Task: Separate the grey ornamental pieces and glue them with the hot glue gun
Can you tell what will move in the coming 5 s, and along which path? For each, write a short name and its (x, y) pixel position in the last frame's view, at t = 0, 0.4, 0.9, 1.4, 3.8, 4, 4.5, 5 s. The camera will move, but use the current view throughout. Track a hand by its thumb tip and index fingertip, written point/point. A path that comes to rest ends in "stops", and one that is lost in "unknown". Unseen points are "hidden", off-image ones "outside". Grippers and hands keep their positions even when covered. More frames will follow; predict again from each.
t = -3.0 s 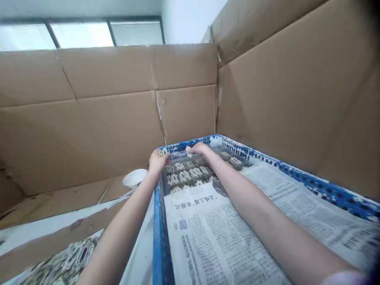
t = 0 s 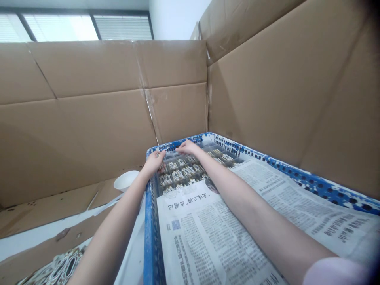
grey ornamental piece: (161, 163) (161, 156) (183, 156) (199, 156) stops
right hand: (176, 152)/(178, 154) (160, 158)/(162, 161) unknown

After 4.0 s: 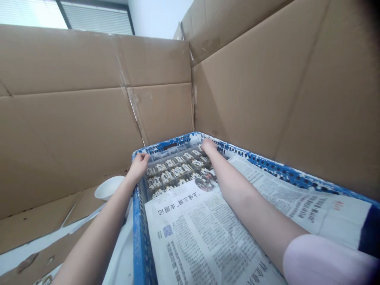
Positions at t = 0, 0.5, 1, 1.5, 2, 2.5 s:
right hand: (201, 144)/(203, 143) (203, 146)/(206, 145) (191, 140)/(194, 137) (73, 174)/(104, 163) unknown

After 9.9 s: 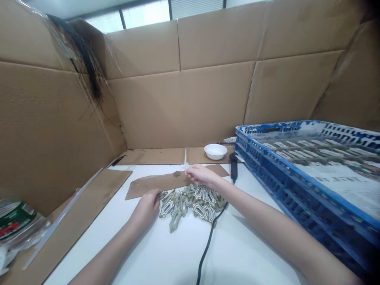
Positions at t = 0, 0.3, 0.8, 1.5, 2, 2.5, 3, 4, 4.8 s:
small translucent white glue lump: (187, 173) (182, 173) (174, 193) (173, 194) (171, 198) (173, 192) (172, 193) (175, 193) (172, 193)
grey ornamental piece: (162, 196) (160, 191) (170, 190) (169, 195) (169, 194) (170, 187) (169, 190) (161, 191) (167, 191)
left hand: (157, 198)/(165, 196) (157, 193)/(162, 188) (168, 192)/(172, 193) (170, 195)/(171, 205) (172, 195)/(176, 200) (174, 199)/(177, 188) (170, 196)/(175, 196) (163, 190)/(162, 197) (169, 193)/(165, 203)
right hand: (184, 173)/(188, 175) (183, 177)/(187, 180) (179, 198)/(183, 200) (174, 196)/(180, 200) (171, 195)/(178, 205) (173, 189)/(178, 196) (172, 191)/(177, 199) (177, 194)/(177, 192) (171, 193)/(181, 201)

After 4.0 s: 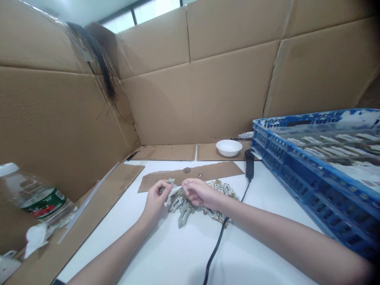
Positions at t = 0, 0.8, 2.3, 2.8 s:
grey ornamental piece: (170, 186) (176, 186) (178, 190) (158, 177)
left hand: (172, 185)/(171, 191) (178, 189)/(173, 197) (181, 196)/(181, 187) (157, 177)/(160, 176)
right hand: (185, 190)/(186, 188) (179, 188)/(190, 198) (185, 189)/(189, 197) (188, 177)/(191, 186)

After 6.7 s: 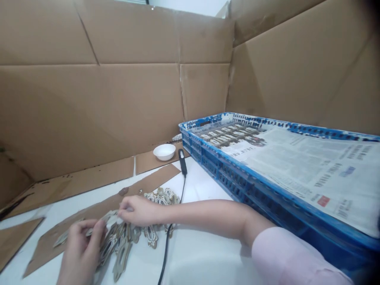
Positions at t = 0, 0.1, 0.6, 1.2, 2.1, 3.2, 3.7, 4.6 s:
small translucent white glue lump: (118, 218) (117, 216) (114, 216) (114, 216) (113, 219) (111, 218) (109, 227) (116, 221)
grey ornamental piece: (108, 219) (105, 219) (90, 224) (48, 234) (38, 244) stops
grey ornamental piece: hidden hidden hidden (101, 256) hidden (102, 250) (98, 226) (105, 224)
left hand: (104, 221)/(97, 224) (104, 220)/(96, 224) (94, 221)/(103, 215) (59, 229)/(60, 225) (109, 224)/(116, 226) (105, 260)/(105, 250) (95, 231)/(100, 241) (100, 225)/(103, 235)
right hand: (120, 215)/(121, 216) (121, 213)/(122, 216) (117, 211)/(119, 217) (119, 208)/(121, 214) (113, 215)/(122, 218) (116, 216)/(119, 224) (115, 221)/(121, 228) (116, 219)/(124, 224)

